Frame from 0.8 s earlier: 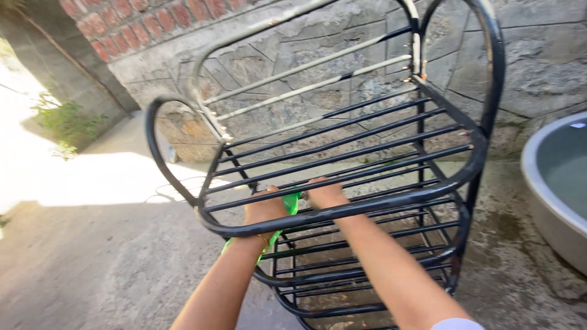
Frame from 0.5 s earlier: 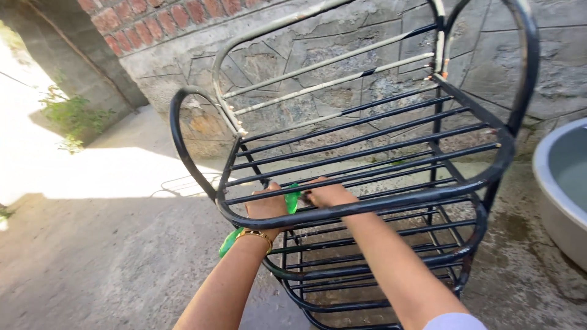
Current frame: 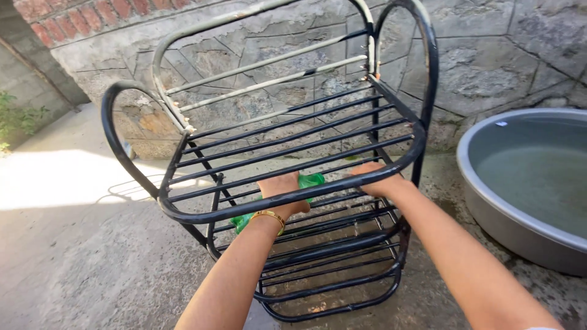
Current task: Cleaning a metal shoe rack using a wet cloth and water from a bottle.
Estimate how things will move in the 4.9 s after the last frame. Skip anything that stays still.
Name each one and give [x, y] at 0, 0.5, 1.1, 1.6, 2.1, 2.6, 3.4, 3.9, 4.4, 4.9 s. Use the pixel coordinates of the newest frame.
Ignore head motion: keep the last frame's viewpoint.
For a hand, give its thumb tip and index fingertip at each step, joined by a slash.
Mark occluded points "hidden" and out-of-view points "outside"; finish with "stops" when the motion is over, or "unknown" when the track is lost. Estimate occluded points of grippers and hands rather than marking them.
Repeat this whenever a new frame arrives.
green plastic bottle: [280, 199] [243, 243] [204, 274] [188, 276] [197, 315] [230, 318] [343, 325] [320, 314] [231, 317] [266, 290]
small dark wet cloth: [272, 202] [272, 213] [291, 210] [287, 211] [239, 257] [270, 293] [395, 276] [356, 259] hidden hidden
left hand: [307, 211]/[295, 183] [270, 226]/[239, 208] [227, 254]/[212, 233] [206, 272]/[204, 240] [210, 322]/[221, 287] [247, 325]/[252, 289] [381, 319]/[350, 279] [353, 298]/[320, 276] [261, 298]/[240, 265] [293, 274]/[274, 260]
right hand: [355, 176]/[352, 178] [269, 208]/[274, 204] [291, 208]/[284, 206] [288, 209]/[283, 206] [266, 251]/[236, 243] [278, 301]/[272, 285] [412, 284]/[394, 269] [361, 256]/[355, 251] [263, 279]/[267, 275] [303, 245]/[295, 243]

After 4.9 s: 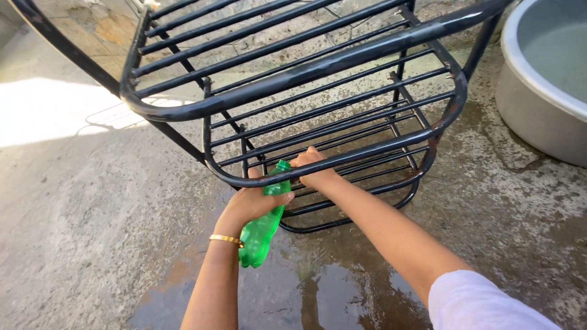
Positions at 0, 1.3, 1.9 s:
green plastic bottle: [264, 215] [293, 187] [290, 197]
left hand: [292, 198]/[270, 185] [314, 157]/[282, 154] [276, 167]/[281, 166]
right hand: [300, 167]/[291, 166] [358, 135]/[357, 128] [294, 142]/[294, 136]

